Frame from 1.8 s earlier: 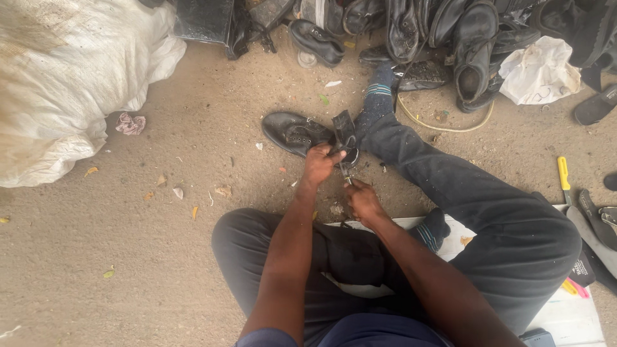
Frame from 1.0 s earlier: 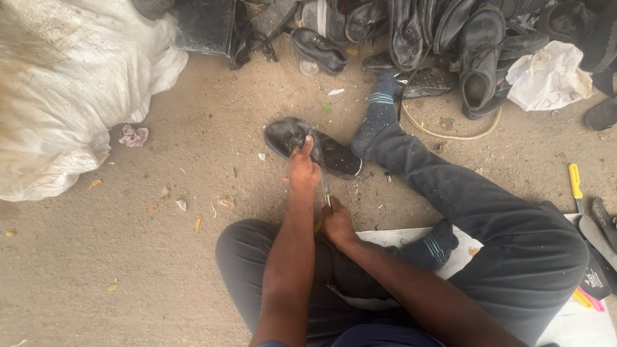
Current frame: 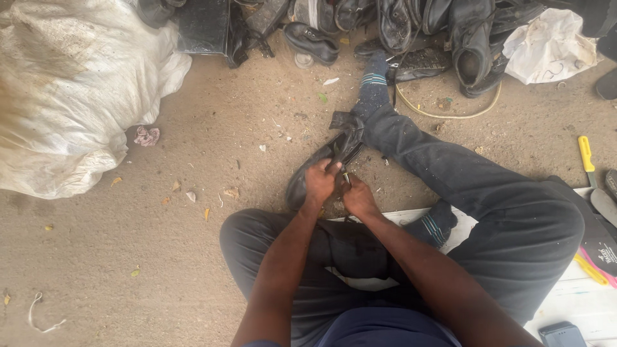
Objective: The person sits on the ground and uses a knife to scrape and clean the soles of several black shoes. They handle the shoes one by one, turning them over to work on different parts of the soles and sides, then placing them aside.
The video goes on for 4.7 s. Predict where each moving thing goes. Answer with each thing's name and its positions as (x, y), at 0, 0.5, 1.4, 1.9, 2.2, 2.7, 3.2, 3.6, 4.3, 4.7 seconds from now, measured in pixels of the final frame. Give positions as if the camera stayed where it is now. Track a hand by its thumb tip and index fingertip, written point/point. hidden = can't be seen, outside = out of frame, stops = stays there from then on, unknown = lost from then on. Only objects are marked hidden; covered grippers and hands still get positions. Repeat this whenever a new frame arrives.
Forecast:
knife: (346, 177) (339, 209) (349, 215) (364, 187) (355, 183) (342, 196) (348, 200) (343, 197) (337, 172) (326, 152)
black lace-up shoe: (323, 170) (323, 170) (319, 170) (326, 143) (326, 146) (328, 150) (339, 145) (335, 147) (328, 148) (323, 147)
black leather shoe upper: hidden hidden hidden hidden hidden hidden hidden (303, 160) (302, 163) (305, 174)
left hand: (339, 163)/(333, 161) (323, 157)/(324, 157) (334, 188)/(309, 182) (343, 150)/(334, 165) (338, 155)/(334, 170) (318, 153)/(316, 167) (322, 155)/(328, 162) (290, 156)/(295, 159) (308, 144)/(296, 143) (310, 141)/(303, 143)
right hand: (345, 185)/(345, 186) (337, 217)/(340, 210) (351, 227)/(350, 225) (362, 194)/(365, 192) (355, 189)/(356, 190) (347, 208)/(344, 210) (346, 213)/(340, 211) (339, 214)/(339, 211) (341, 188)/(345, 174) (323, 156)/(326, 148)

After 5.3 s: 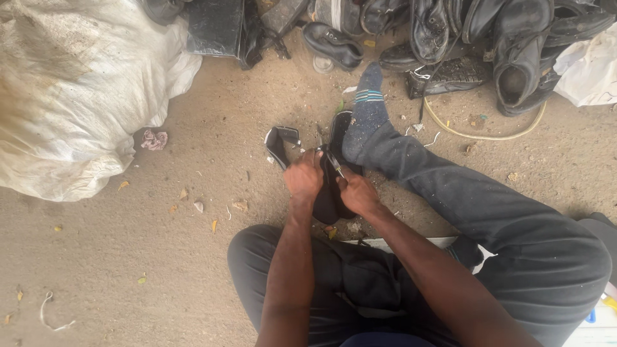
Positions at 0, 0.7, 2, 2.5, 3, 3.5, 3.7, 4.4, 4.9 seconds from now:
knife: (337, 168) (353, 236) (370, 182) (372, 178) (379, 171) (378, 172) (400, 168) (354, 210) (363, 184)
black lace-up shoe: (338, 162) (342, 166) (342, 166) (347, 165) (352, 164) (355, 159) (336, 183) hidden hidden
black leather shoe upper: (316, 188) (293, 232) (327, 185) (360, 67) hidden hidden hidden hidden hidden
small black shoe: (333, 45) (333, 45) (333, 45) (333, 45) (333, 45) (333, 45) (333, 45) (330, 45) (327, 128)
left hand: (317, 152)/(310, 151) (265, 208)/(261, 209) (322, 176)/(313, 170) (424, 35)/(374, 37) (352, 165)/(324, 159) (345, 165)/(335, 168) (318, 189)/(312, 192) (360, 62)/(348, 61) (316, 154)/(313, 143)
right hand: (340, 185)/(339, 178) (361, 239)/(354, 228) (380, 201)/(379, 184) (377, 194)/(374, 184) (382, 188)/(382, 176) (386, 192)/(386, 178) (402, 190)/(403, 175) (361, 224)/(361, 211) (369, 203)/(369, 191)

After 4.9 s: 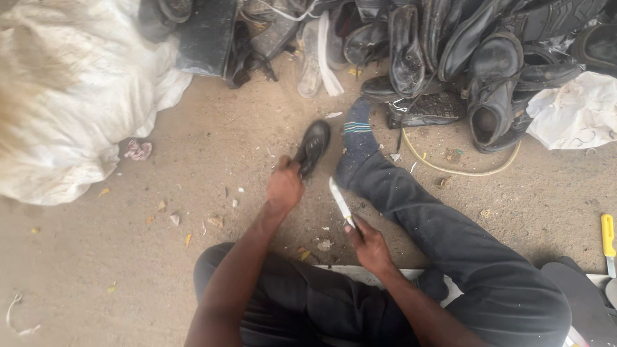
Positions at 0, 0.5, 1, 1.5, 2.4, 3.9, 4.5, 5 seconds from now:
knife: (343, 207) (365, 208) (338, 213) (341, 208) (328, 207) (351, 247) (358, 243) (355, 250)
small black shoe: (310, 149) (314, 180) (324, 180) (321, 187) (317, 188) (341, 199) (347, 201) (348, 204)
left hand: (299, 174)/(298, 162) (310, 187)/(308, 179) (319, 188)/(315, 173) (320, 200)/(319, 196) (314, 202)/(312, 200) (348, 214)/(343, 210) (352, 213)/(354, 209) (346, 210)/(348, 207)
right hand: (347, 228)/(349, 215) (365, 227)/(370, 209) (347, 234)/(351, 215) (346, 218)/(347, 206) (343, 231)/(343, 213) (348, 258)/(352, 257) (355, 259)/(359, 259) (350, 258)/(354, 251)

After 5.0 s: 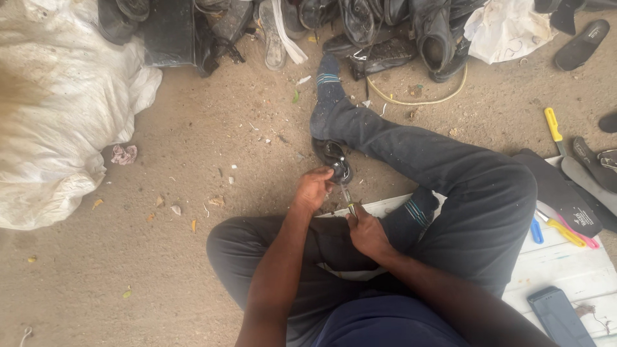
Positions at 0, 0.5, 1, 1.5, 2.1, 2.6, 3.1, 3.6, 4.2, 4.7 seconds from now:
knife: (349, 202) (346, 206) (351, 194) (345, 198) (357, 191) (342, 165) (330, 161) (333, 180) (332, 195) (316, 215)
small black shoe: (333, 161) (331, 165) (337, 160) (340, 161) (326, 165) (307, 150) (306, 153) (305, 156) (303, 160) (303, 163)
left hand: (332, 169)/(334, 167) (327, 189)/(335, 178) (350, 173)/(345, 167) (352, 155)/(347, 156) (334, 177)/(333, 174) (320, 145)/(314, 140) (317, 147)/(312, 142) (316, 147)/(313, 143) (301, 137)/(301, 135) (290, 136)/(290, 138)
right hand: (346, 210)/(348, 205) (346, 217)/(350, 214) (348, 205)/(348, 211) (340, 200)/(340, 199) (359, 201)/(363, 198) (346, 176)/(346, 166) (331, 172)/(330, 168) (333, 187)/(332, 179) (339, 204)/(338, 204) (321, 227)/(323, 222)

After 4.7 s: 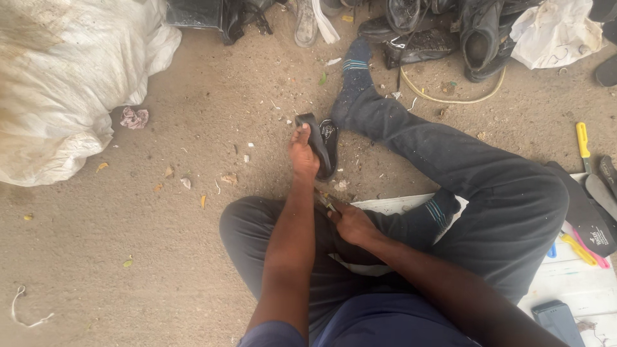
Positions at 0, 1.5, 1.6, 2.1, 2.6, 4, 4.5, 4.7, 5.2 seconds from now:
knife: (327, 203) (352, 175) (351, 181) (351, 152) (327, 129) (347, 162) (334, 164) (350, 163) (357, 146)
small black shoe: (323, 149) (336, 138) (335, 138) (333, 138) (330, 146) (332, 138) (342, 133) (342, 133) (323, 142)
small black shoe upper: hidden hidden hidden (323, 151) (311, 159) (307, 163) (411, 17) hidden hidden
left hand: (311, 119)/(311, 121) (329, 142)/(325, 134) (326, 143)/(321, 136) (303, 141)/(288, 111) (321, 136)/(317, 136) (322, 142)/(315, 136) (431, 84)/(403, 45) (483, 88)/(465, 56) (317, 144)/(311, 145)
right hand: (331, 217)/(333, 211) (352, 185)/(355, 176) (351, 188)/(352, 180) (355, 168)/(357, 149) (342, 147)/(340, 133) (361, 176)/(357, 164) (357, 182)/(351, 168) (367, 178)/(363, 164) (369, 163)/(367, 147)

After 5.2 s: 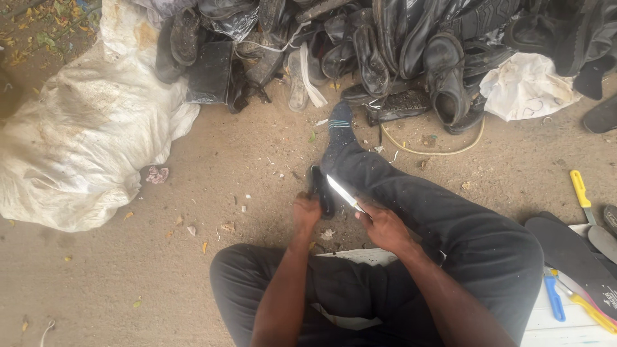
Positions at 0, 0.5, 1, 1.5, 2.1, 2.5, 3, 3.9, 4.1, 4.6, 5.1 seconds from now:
knife: (347, 197) (330, 217) (335, 239) (346, 194) (349, 202) (342, 208) (336, 208) (326, 205) (329, 211) (334, 215) (331, 223)
small black strapped shoe: (238, 89) (238, 89) (242, 95) (300, 182) (309, 179) (322, 178) (324, 185) (319, 189) stops
left hand: (315, 194)/(311, 195) (189, 113)/(178, 116) (247, 108)/(237, 112) (294, 190)/(283, 186) (299, 185)/(294, 183) (314, 191)/(310, 183) (319, 205)/(320, 202) (317, 209)/(316, 204) (315, 205)/(315, 201) (314, 206)/(315, 202) (318, 208)/(318, 206)
right hand: (358, 213)/(357, 197) (341, 234)/(340, 215) (347, 255)/(345, 238) (353, 214)/(357, 200) (357, 223)/(361, 204) (350, 225)/(353, 206) (350, 225)/(348, 206) (340, 226)/(337, 209) (339, 226)/(338, 211) (338, 225)/(338, 213) (335, 235)/(331, 233)

